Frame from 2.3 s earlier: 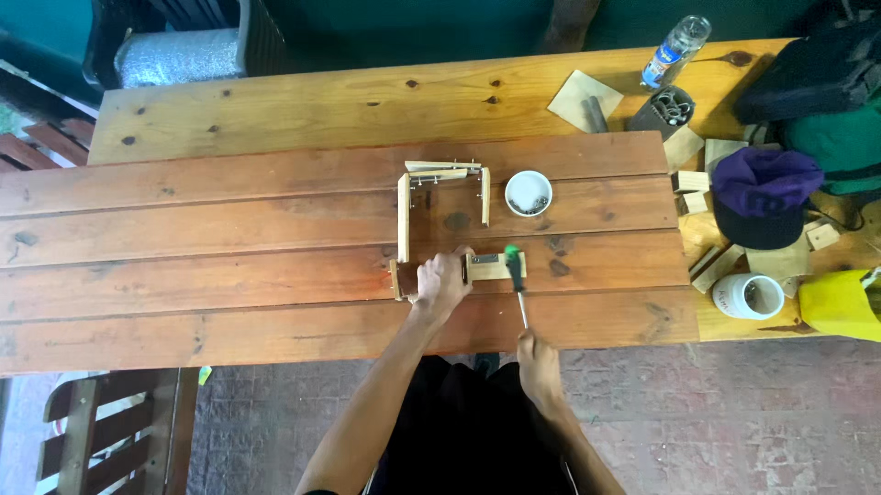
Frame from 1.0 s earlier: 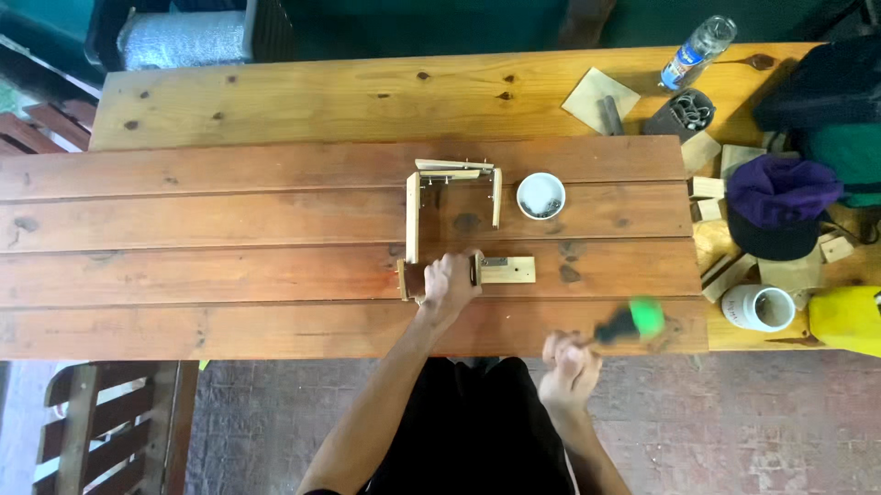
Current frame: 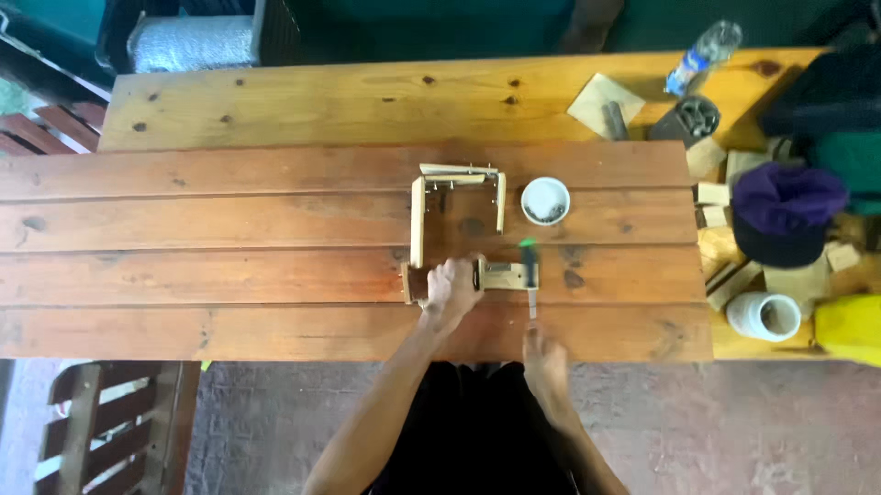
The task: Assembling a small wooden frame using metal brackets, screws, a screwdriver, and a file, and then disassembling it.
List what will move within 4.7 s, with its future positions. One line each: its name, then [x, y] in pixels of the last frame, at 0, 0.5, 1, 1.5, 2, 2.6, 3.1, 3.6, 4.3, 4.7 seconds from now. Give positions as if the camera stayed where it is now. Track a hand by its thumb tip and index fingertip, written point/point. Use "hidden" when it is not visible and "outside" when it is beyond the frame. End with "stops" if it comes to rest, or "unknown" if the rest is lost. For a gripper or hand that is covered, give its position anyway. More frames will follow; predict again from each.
screwdriver with green and black handle: [531, 282] [562, 287] [620, 335] [518, 289] [533, 289] [520, 292] [524, 294] [519, 311] stops
L-shaped wooden piece with metal bracket: [500, 275] [502, 273] [502, 275] [500, 275] [500, 283] [501, 277] [501, 281] [536, 282] stops
left hand: [485, 292]/[471, 278] [485, 295]/[483, 261] [489, 292]/[474, 274] [489, 293]/[473, 275] [475, 293]/[485, 278] [481, 295]/[484, 263] [486, 291]/[474, 282] [482, 238]/[495, 231] [519, 277]/[536, 273] [512, 280]/[535, 261]
right hand: [529, 320]/[527, 345] [550, 338]/[537, 365] [579, 345]/[559, 367] [547, 323]/[535, 358] [535, 340]/[526, 368] [520, 352]/[522, 329] [533, 333]/[527, 371] [529, 358]/[543, 398] [532, 341]/[525, 374] [531, 344]/[518, 371]

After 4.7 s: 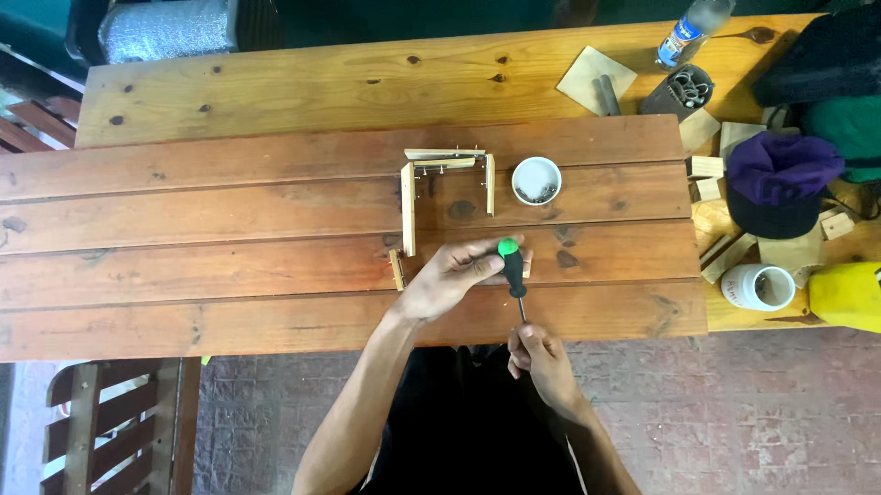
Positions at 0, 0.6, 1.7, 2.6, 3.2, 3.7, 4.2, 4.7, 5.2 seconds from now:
screwdriver with green and black handle: [518, 290] [516, 280] [518, 270] [544, 270] [513, 274] [570, 270] [578, 289] [560, 304] [573, 307]
L-shaped wooden piece with metal bracket: [527, 264] [492, 261] [499, 258] [504, 262] [497, 260] [501, 258] [499, 262] [496, 267] [500, 273]
left hand: [501, 262]/[524, 241] [496, 248]/[485, 210] [489, 267]/[481, 250] [485, 267]/[480, 253] [484, 264]/[477, 252] [480, 260]/[477, 248] [486, 268]/[476, 251] [500, 243]/[499, 245] [496, 256]/[498, 258]
right hand: [525, 325]/[513, 353] [533, 310]/[521, 313] [519, 310]/[523, 311] [538, 306]/[523, 347] [549, 312]/[533, 337] [556, 304]/[542, 332] [564, 314]/[534, 329] [547, 307]/[549, 300] [557, 326]/[567, 311]

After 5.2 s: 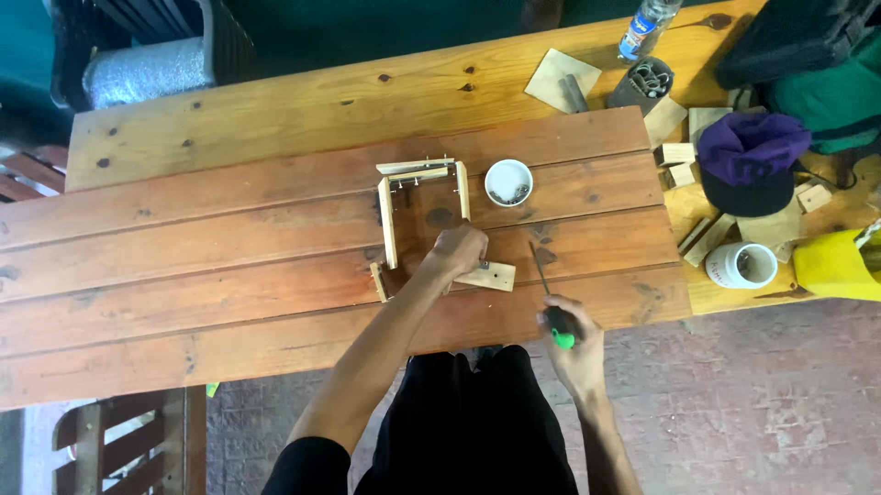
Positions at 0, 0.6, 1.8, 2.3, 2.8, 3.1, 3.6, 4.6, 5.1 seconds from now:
screwdriver with green and black handle: [549, 298] [525, 301] [517, 313] [507, 308] [496, 303] stops
L-shaped wooden piece with metal bracket: [483, 274] [471, 255] [473, 247] stops
left hand: [478, 258]/[480, 260] [463, 262]/[463, 247] [468, 256]/[474, 241] [464, 255]/[477, 242] [459, 251]/[470, 237] [457, 252]/[470, 237] [460, 251]/[470, 236] stops
right hand: [536, 319]/[544, 303] [532, 328]/[528, 303] [523, 336]/[521, 317] [513, 336]/[506, 322] [503, 335]/[497, 316] [514, 335]/[506, 315] [506, 325]/[505, 318] [511, 321]/[505, 303] [510, 331]/[508, 307]

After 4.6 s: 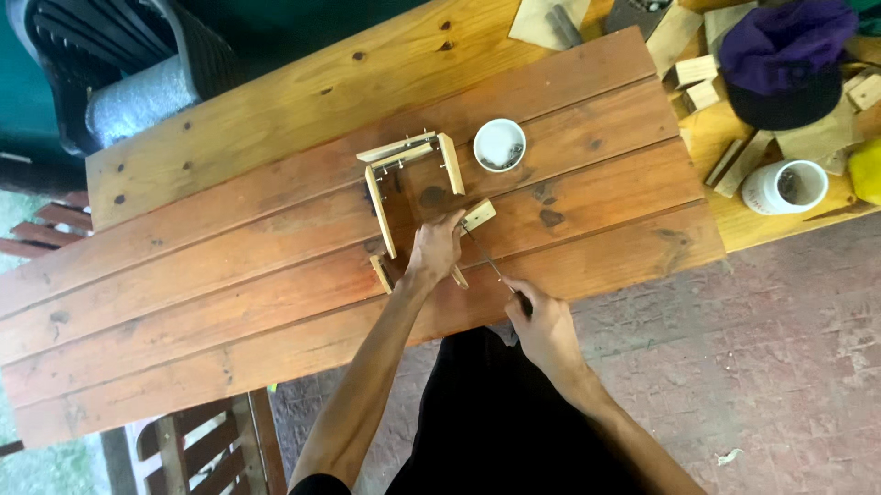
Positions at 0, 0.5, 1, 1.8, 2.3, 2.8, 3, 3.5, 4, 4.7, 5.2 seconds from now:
screwdriver with green and black handle: [501, 276] [502, 280] [489, 276] [518, 270] [503, 259] [497, 265] [490, 254] [474, 242] [462, 232] [450, 231] [437, 229]
L-shaped wooden piece with metal bracket: [469, 223] [466, 224] [465, 224] [437, 241] [455, 242] [425, 251] [434, 234] [447, 232] [450, 227] [450, 228] [445, 235]
left hand: [457, 228]/[465, 211] [457, 232]/[461, 213] [452, 235]/[464, 214] [412, 224]/[417, 225] [432, 251]/[436, 226] [415, 241]/[413, 211] [467, 282]/[456, 254] [483, 277]/[466, 253] [488, 274]/[468, 252] [483, 271]/[463, 249] [474, 272]/[460, 250]
right hand: [513, 301]/[506, 283] [515, 311]/[509, 286] [507, 309]/[496, 287] [523, 294]/[518, 288] [511, 279]/[506, 257] [515, 282]/[509, 268] [506, 271]/[501, 258] [495, 252]/[491, 244] [482, 231]/[482, 235] [468, 226]/[476, 229] [457, 224]/[464, 227]

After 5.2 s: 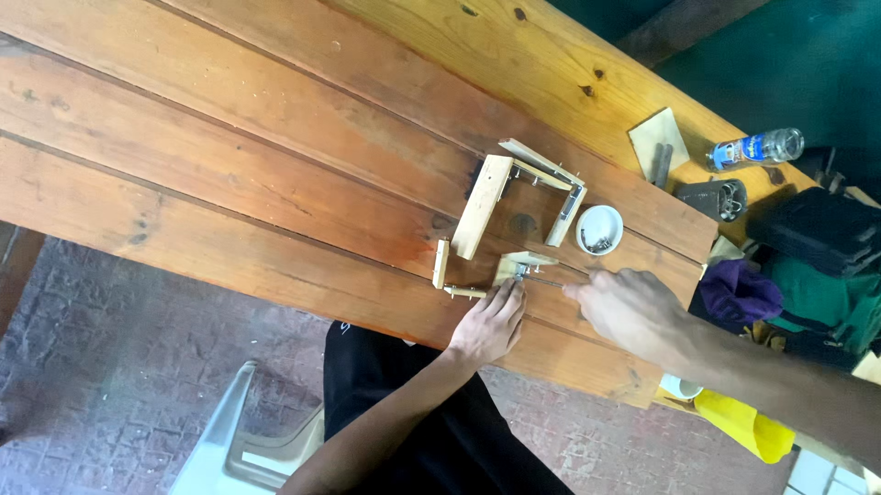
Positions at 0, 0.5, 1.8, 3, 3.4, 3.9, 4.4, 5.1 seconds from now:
screwdriver with green and black handle: [560, 285] [561, 286] [563, 305] [548, 362] [568, 357] [570, 351] [558, 339] [531, 327]
left hand: [522, 320]/[523, 293] [521, 318]/[521, 295] [517, 322]/[516, 290] [517, 250]/[522, 237] [524, 263]/[529, 249] [524, 264]/[524, 248] [524, 262]/[516, 251] [518, 256]/[513, 247]
right hand: [597, 305]/[589, 305] [597, 305]/[581, 302] [578, 320]/[566, 314] [553, 385]/[542, 358] [569, 371]/[564, 353] [573, 371]/[565, 353] [558, 361]/[552, 345] [529, 350]/[524, 332]

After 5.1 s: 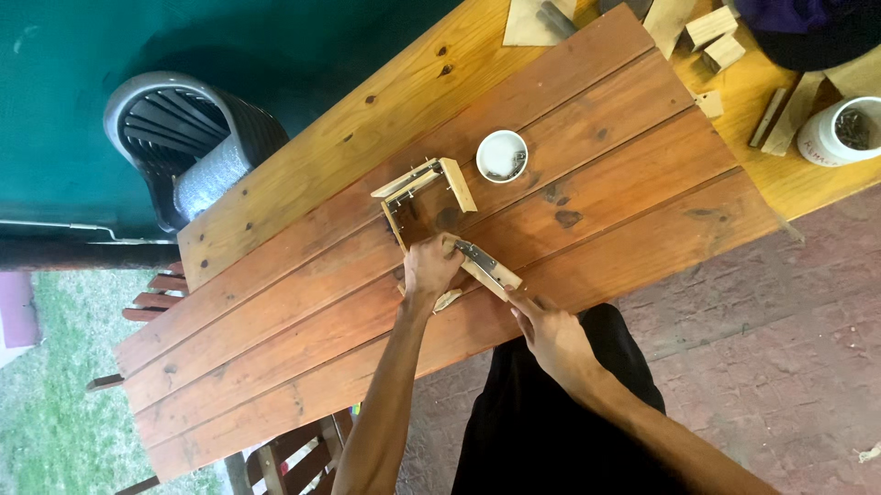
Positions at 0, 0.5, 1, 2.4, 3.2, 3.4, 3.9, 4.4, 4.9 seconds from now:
screwdriver with green and black handle: [505, 290] [505, 291] [504, 292] [511, 281] [511, 287] [514, 284] [554, 280] [547, 243] [529, 245]
L-shaped wooden piece with metal bracket: [478, 261] [476, 262] [475, 261] [474, 259] [479, 261] [477, 261] [481, 257] [504, 248] [499, 246]
left hand: [458, 249]/[451, 247] [457, 249]/[458, 244] [455, 250]/[458, 244] [460, 249]/[461, 237] [462, 251]/[462, 240] [462, 251]/[462, 239] [457, 251]/[455, 235] [477, 264]/[469, 246] [481, 264]/[477, 239]
right hand: [517, 309]/[508, 297] [512, 309]/[510, 299] [513, 309]/[507, 300] [535, 303]/[516, 289] [524, 303]/[515, 291] [524, 296]/[520, 284] [542, 307]/[553, 298] [535, 281]/[552, 263] [522, 281]/[540, 260]

